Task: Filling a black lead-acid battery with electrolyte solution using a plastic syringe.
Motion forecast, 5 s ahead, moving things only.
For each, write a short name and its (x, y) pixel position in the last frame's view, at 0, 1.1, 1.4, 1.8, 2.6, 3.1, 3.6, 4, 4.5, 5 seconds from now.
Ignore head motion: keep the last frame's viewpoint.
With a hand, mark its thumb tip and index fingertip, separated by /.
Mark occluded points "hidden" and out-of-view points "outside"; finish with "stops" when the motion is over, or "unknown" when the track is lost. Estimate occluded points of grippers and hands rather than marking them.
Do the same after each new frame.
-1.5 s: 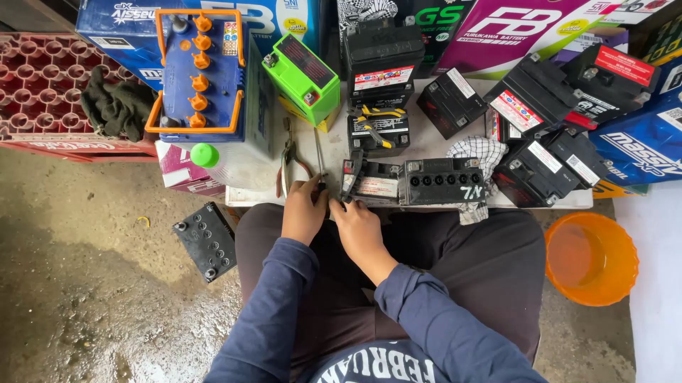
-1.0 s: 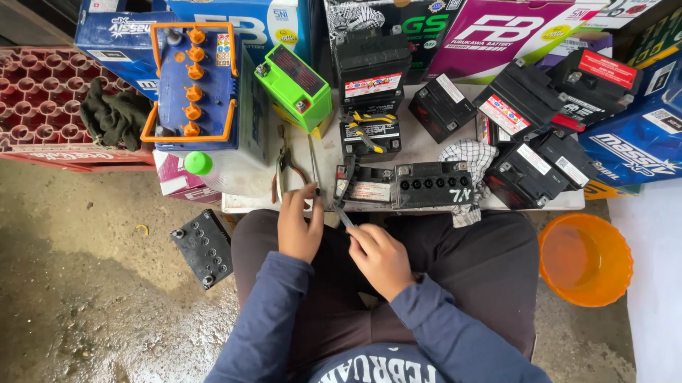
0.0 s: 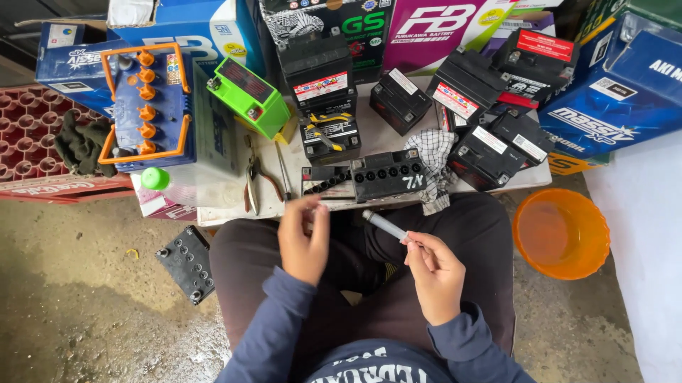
clear plastic syringe: (387, 226) (555, 247) (569, 245) (551, 231) (554, 231) (552, 232) (551, 234) stops
left hand: (322, 208)/(319, 201) (555, 263)/(559, 235) (543, 261)/(556, 244) (539, 251)/(548, 238) (538, 244)/(545, 239) stops
right hand: (411, 247)/(407, 236) (556, 271)/(570, 271) (569, 261)/(579, 258) (548, 236)/(550, 232) (555, 239)/(553, 234) (554, 244)/(549, 238) (553, 247)/(546, 239) (553, 251)/(547, 239) (548, 254)/(544, 241) (549, 257)/(546, 241)

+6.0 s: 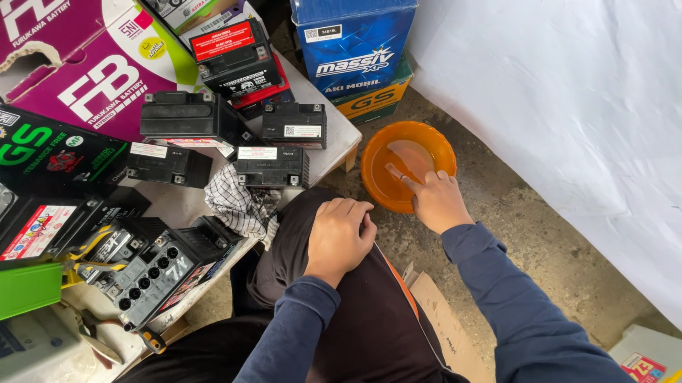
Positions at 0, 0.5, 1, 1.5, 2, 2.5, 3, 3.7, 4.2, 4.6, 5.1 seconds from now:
clear plastic syringe: (404, 178) (408, 167) (406, 165) (343, 221) (225, 296) (144, 224) (143, 224) (121, 240) (139, 219) (139, 210) (149, 225)
left hand: (363, 216)/(370, 208) (363, 215)/(370, 206) (363, 204)/(358, 181) (318, 221)/(315, 208) (214, 314)/(196, 304) (139, 319)/(77, 296) (135, 321)/(81, 293) (148, 315)/(106, 274) (149, 320)/(122, 267) stops
right hand: (416, 194)/(408, 181) (432, 178)/(427, 161) (438, 174)/(429, 166) (371, 223)/(353, 218) (218, 313)/(198, 292) (141, 227)/(132, 229) (139, 227)/(134, 233) (98, 229)/(132, 248) (116, 220)/(123, 232) (127, 208)/(145, 228) (122, 231)/(163, 248)

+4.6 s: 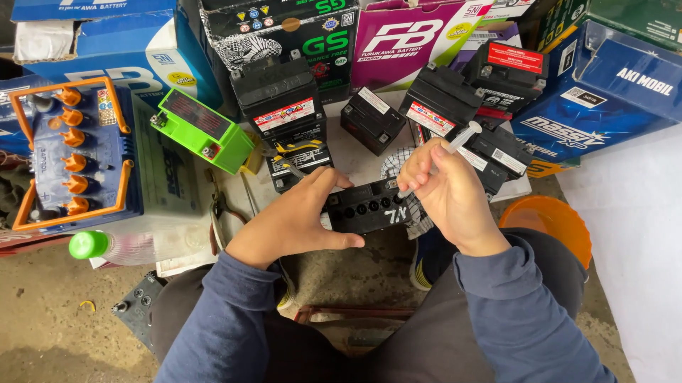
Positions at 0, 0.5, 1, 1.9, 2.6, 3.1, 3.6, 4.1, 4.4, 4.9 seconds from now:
clear plastic syringe: (439, 156) (444, 173) (422, 184) (416, 191) (414, 193) (412, 194) stops
right hand: (433, 149)/(426, 172) (420, 165)/(431, 196) (396, 170)/(418, 206) (458, 217)/(426, 171) (451, 203)/(425, 171) (449, 203)/(421, 174) (449, 205)/(416, 175) (452, 210)/(416, 179) stops

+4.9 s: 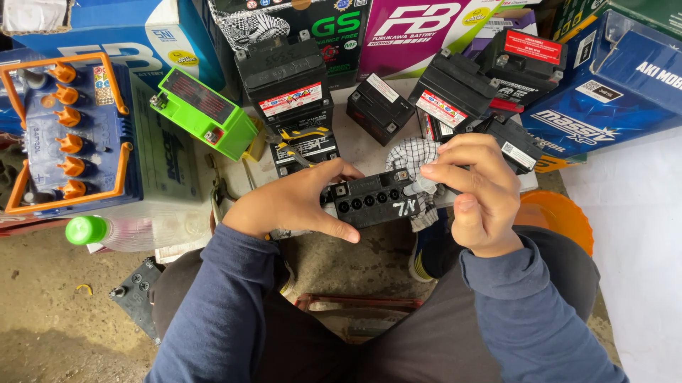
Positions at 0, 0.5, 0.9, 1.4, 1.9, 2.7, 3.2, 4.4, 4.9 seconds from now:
right hand: (466, 200)/(424, 171) (465, 197)/(420, 169) (463, 196)/(419, 171) (463, 195)/(418, 172) (463, 193)/(418, 172) (462, 194)/(416, 174) (461, 192)/(416, 172) (458, 189)/(414, 173) (455, 188)/(414, 173)

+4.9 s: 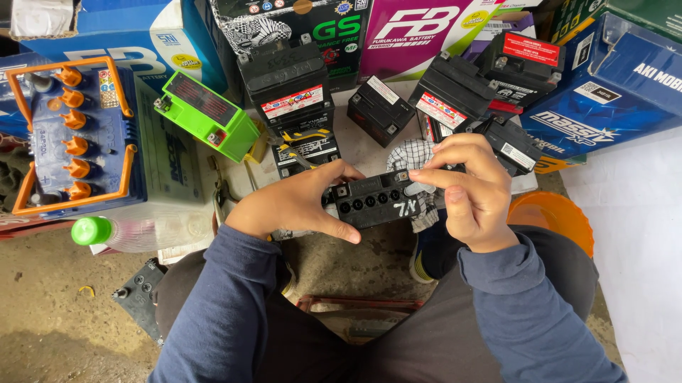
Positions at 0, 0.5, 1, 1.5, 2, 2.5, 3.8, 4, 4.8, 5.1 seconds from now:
clear plastic syringe: (419, 187) (418, 188) (417, 187) (420, 181) (422, 189) (429, 185) (547, 261) (541, 248) (528, 239) (536, 241)
left hand: (363, 247)/(360, 183) (363, 246)/(360, 184) (365, 246)/(360, 183) (365, 243)/(361, 183) (365, 246)/(361, 184) (365, 246)/(360, 184) (574, 306)/(592, 289) (552, 286)/(560, 267) (525, 266)/(518, 250) (527, 266)/(518, 250)
right hand: (454, 188)/(414, 174) (452, 189)/(413, 176) (426, 188)/(410, 172) (413, 188)/(405, 165) (412, 194)/(408, 173) (419, 191)/(414, 169) (548, 274)/(553, 261) (543, 260)/(548, 246) (533, 254)/(532, 245) (539, 254)/(540, 245)

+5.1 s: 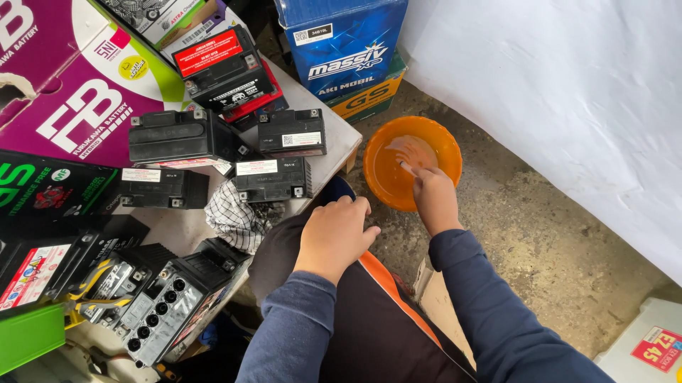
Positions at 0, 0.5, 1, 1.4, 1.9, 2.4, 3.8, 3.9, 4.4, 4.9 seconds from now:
clear plastic syringe: (409, 169) (411, 169) (396, 176) (396, 176) (396, 179) (396, 176) stops
right hand: (419, 179)/(415, 171) (422, 180)/(426, 176) (404, 179)/(401, 176) (407, 178)/(401, 177) (408, 184)/(398, 182) (404, 184)/(400, 183) (413, 187)/(404, 179) (413, 188)/(403, 179) (418, 193)/(405, 179) (419, 197)/(406, 179)

